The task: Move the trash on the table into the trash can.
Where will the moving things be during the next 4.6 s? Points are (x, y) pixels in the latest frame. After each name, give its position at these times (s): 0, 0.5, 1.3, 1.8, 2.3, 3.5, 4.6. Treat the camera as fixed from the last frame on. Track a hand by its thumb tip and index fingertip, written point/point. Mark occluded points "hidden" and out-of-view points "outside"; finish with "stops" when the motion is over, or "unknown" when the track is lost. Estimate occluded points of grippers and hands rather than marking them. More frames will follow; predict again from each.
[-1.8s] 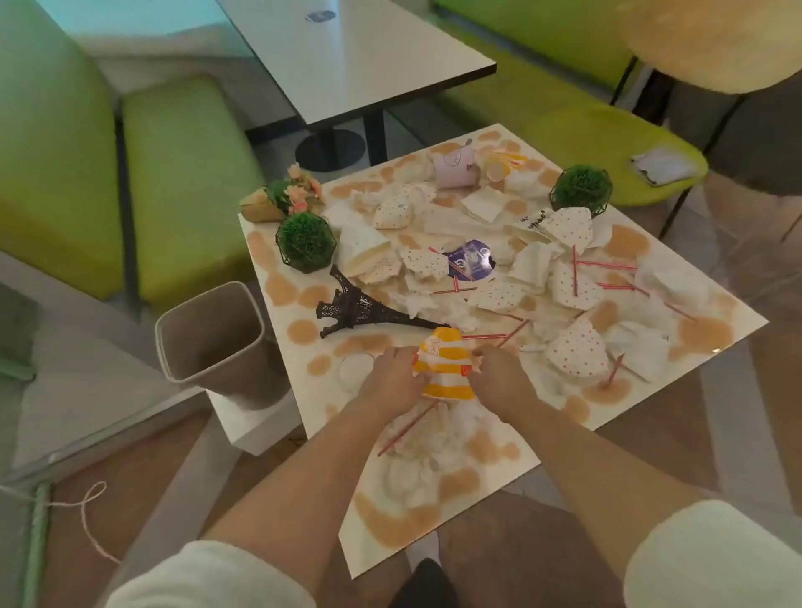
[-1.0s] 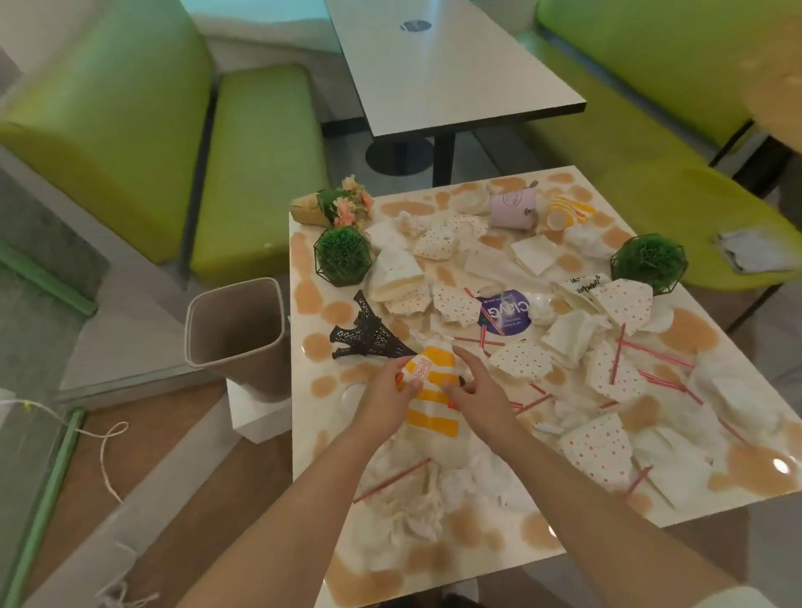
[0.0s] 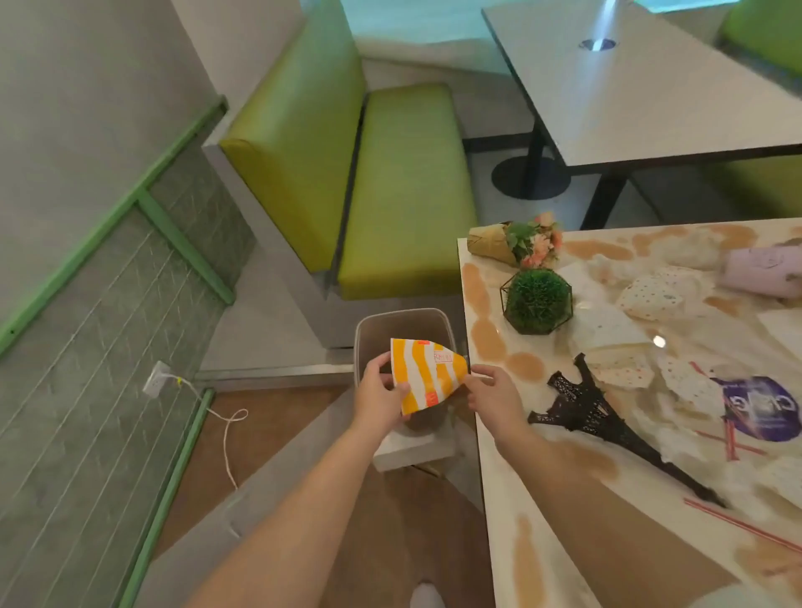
flattened white paper cup: (606, 332) (606, 332) (606, 332) (602, 331) (618, 317) (403, 361) (409, 390)
left hand: (404, 383)/(387, 354) (404, 350)/(391, 333) (565, 321)/(563, 324) (589, 326)/(558, 338) (618, 325)/(576, 341) (385, 363)/(374, 347) (557, 498)/(532, 473)
right hand: (465, 374)/(469, 369) (468, 380)/(466, 372) (627, 318)/(621, 322) (641, 324)/(650, 322) (662, 340)/(663, 324) (468, 357)/(462, 346) (594, 509)/(603, 491)

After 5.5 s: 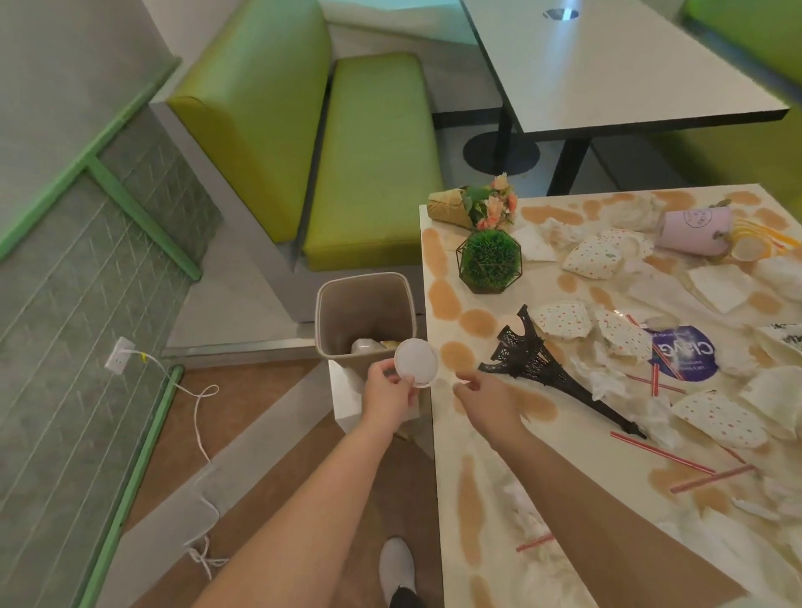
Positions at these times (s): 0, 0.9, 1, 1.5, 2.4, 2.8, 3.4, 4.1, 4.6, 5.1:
crumpled white tissue: (524, 508) (524, 508) (524, 508) (524, 480) (504, 433) (429, 361) (374, 317) (381, 340) (381, 340) hidden
red straw: (536, 543) (536, 543) (536, 543) (536, 543) (557, 459) (479, 388) (401, 320) hidden hidden hidden
left hand: (407, 376)/(397, 363) (417, 372)/(418, 367) (435, 387)/(434, 382) (542, 515)/(526, 475) (515, 436)/(495, 438) (425, 365)/(417, 363) (366, 301)/(353, 297) (373, 321)/(375, 319) (467, 424)/(471, 419) outside/(570, 565)
right hand: (458, 385)/(457, 371) (461, 391)/(458, 393) (475, 403)/(477, 409) (575, 500)/(562, 497) (568, 475)/(566, 473) (475, 402)/(481, 395) (399, 336)/(405, 334) (404, 336)/(402, 336) (506, 432)/(498, 439) (639, 597)/(612, 575)

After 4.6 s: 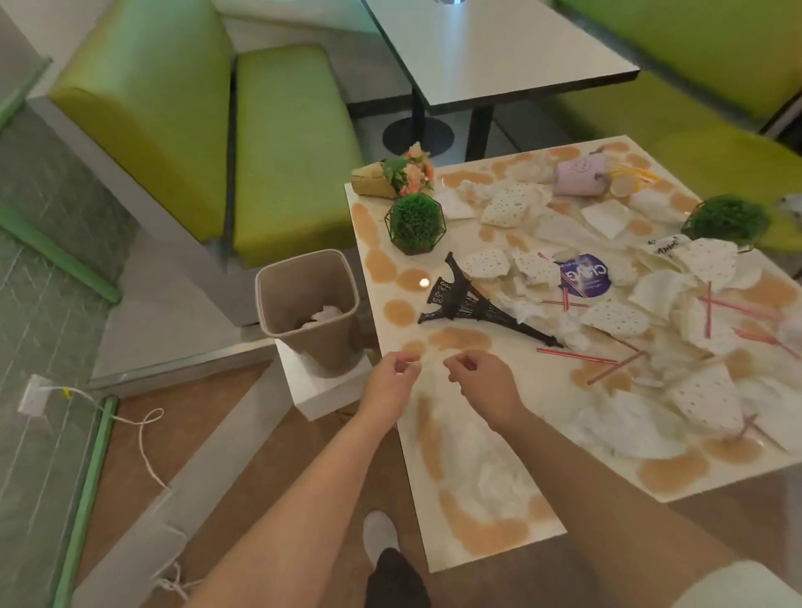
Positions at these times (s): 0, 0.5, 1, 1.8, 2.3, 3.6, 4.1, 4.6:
crumpled white tissue: (497, 483) (497, 483) (504, 444) (437, 372) (325, 302) (298, 303) hidden hidden
crumpled white tissue: (540, 472) (540, 472) (564, 439) (499, 379) (382, 326) hidden (335, 311) (335, 311)
left hand: (416, 361)/(419, 357) (525, 503)/(519, 459) (509, 455)/(495, 445) (430, 385)/(449, 359) (307, 300)/(314, 282) (347, 265)/(350, 270) (472, 249)/(472, 254) (510, 268)/(509, 268)
right hand: (451, 360)/(445, 367) (573, 463)/(551, 453) (597, 449)/(587, 423) (517, 380)/(515, 380) (387, 306)/(386, 299) (362, 247)/(359, 251) (509, 250)/(506, 255) (546, 289)/(537, 275)

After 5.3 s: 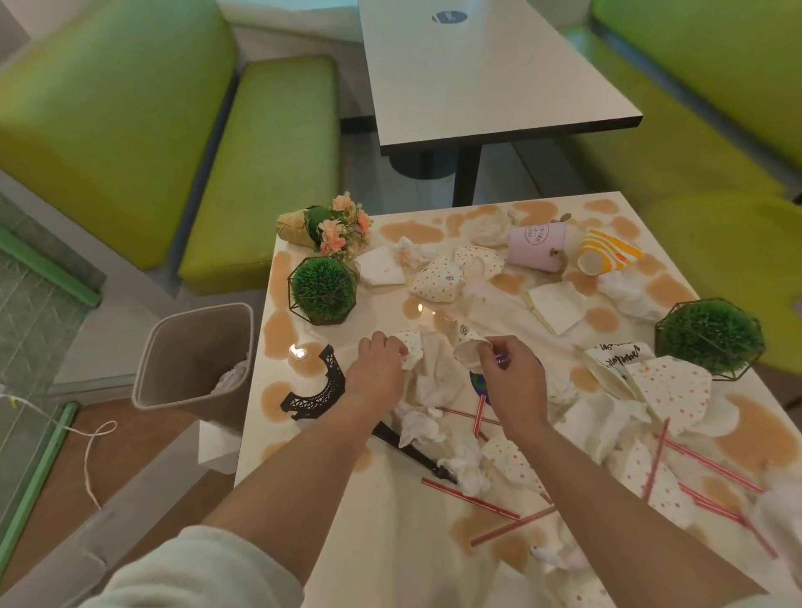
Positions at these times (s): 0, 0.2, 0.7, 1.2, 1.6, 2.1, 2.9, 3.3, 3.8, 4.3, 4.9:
flattened dotted paper cup: (406, 347) (407, 338) (344, 296) (168, 347) (155, 389) hidden hidden hidden hidden hidden hidden
flattened dotted paper cup: (470, 346) (471, 338) (413, 303) (219, 327) (195, 340) hidden hidden hidden hidden hidden hidden
crumpled white tissue: (420, 427) (420, 427) (420, 427) (420, 427) (420, 427) (420, 427) (420, 428) (404, 413) (385, 378) (379, 384) (273, 339)
long white tissue: (435, 372) (435, 372) (435, 372) (435, 372) (435, 372) (435, 372) (435, 372) (435, 372) (435, 372) (432, 356) (329, 337)
left hand: (405, 364)/(401, 343) (403, 343)/(399, 331) (328, 288)/(329, 291) (143, 340)/(145, 342) (131, 355)/(139, 352) (175, 340)/(185, 344) (369, 399)/(376, 398) (409, 401)/(396, 391) (384, 375)/(379, 378) (371, 371)/(379, 384) (263, 338)/(261, 320)
right hand: (487, 344)/(482, 344) (490, 339)/(485, 340) (422, 304)/(420, 305) (226, 316)/(232, 321) (202, 331)/(203, 331) (214, 345)/(206, 338) (423, 433)/(422, 410) (424, 414)/(422, 406) (440, 390)/(436, 379) (451, 366)/(448, 371) (334, 304)/(318, 297)

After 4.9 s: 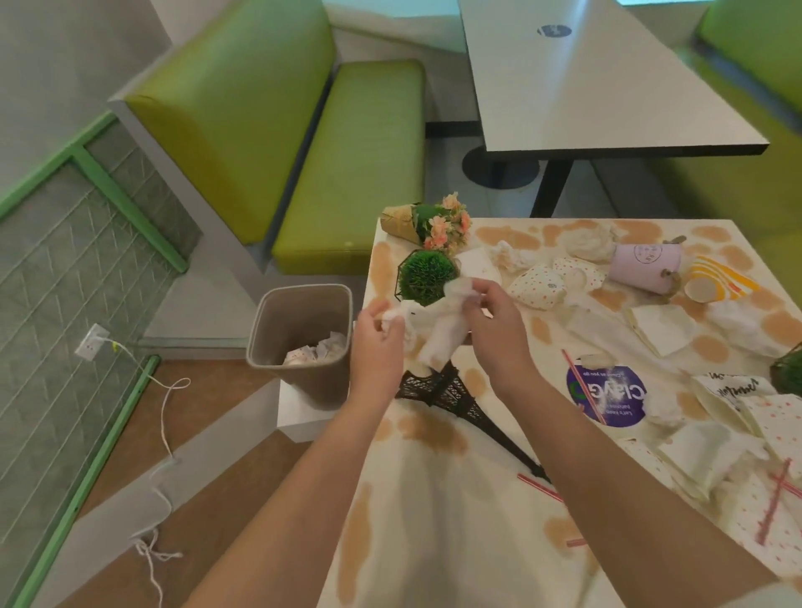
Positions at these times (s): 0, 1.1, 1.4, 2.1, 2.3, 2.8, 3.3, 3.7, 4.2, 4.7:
long white tissue: (445, 325) (317, 346) (317, 346) (317, 346) (317, 346) (317, 346) (317, 346) (317, 346) (317, 346) hidden
small crumpled white tissue: (566, 473) (566, 473) (566, 473) (566, 473) (566, 473) (579, 472) (523, 392) (387, 338) (273, 314) hidden
flattened dotted paper cup: (645, 461) (645, 461) (645, 461) (645, 461) (633, 460) (602, 456) (577, 375) (453, 327) (344, 307) (321, 340)
left hand: (395, 315)/(391, 300) (275, 316)/(279, 316) (311, 307)/(314, 314) (528, 414)/(525, 413) (566, 457)/(559, 427) (568, 477)/(578, 442) (531, 401)/(538, 371) (401, 339)/(393, 326) (278, 314)/(270, 310) (270, 306)/(272, 311)
right hand: (469, 293)/(459, 284) (317, 323)/(315, 314) (351, 317)/(340, 310) (573, 427)/(560, 419) (607, 465)/(611, 445) (632, 499)/(634, 459) (613, 392)/(606, 395) (473, 326)/(475, 328) (329, 292)/(340, 292) (312, 314)/(321, 308)

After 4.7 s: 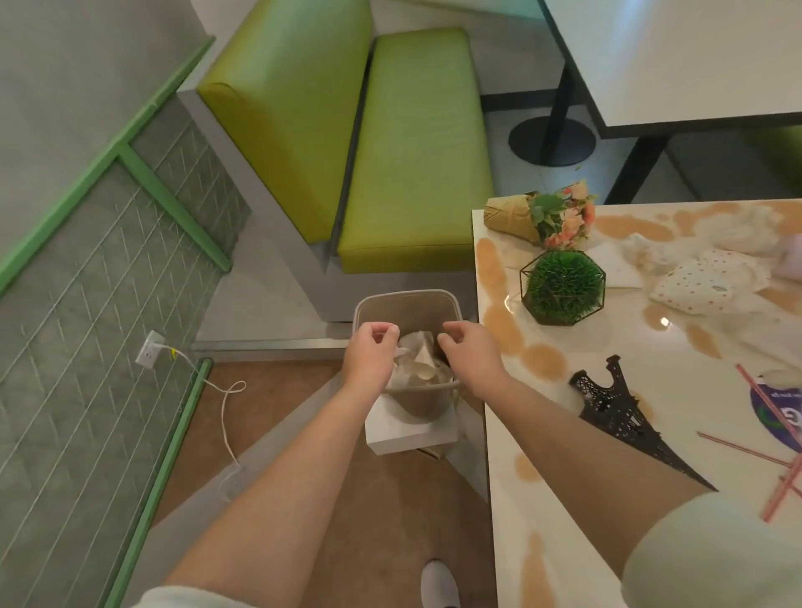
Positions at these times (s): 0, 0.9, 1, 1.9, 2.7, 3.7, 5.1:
red straw: (684, 506) (684, 506) (684, 506) (694, 519) (639, 399) hidden (502, 385)
red straw: outside outside outside (776, 494) (708, 383) (429, 327) hidden
red straw: (782, 489) (782, 489) (782, 489) (782, 489) (782, 489) (782, 489) (735, 444)
left hand: (392, 324)/(391, 328) (717, 435)/(710, 437) (754, 466)/(742, 465) (781, 544)/(767, 524) (694, 442)/(685, 432) (390, 340)/(386, 332) (763, 464)/(721, 458)
right hand: (443, 333)/(445, 323) (777, 478)/(756, 465) outside/(799, 498) outside outside/(786, 431) (436, 337)/(430, 341) outside

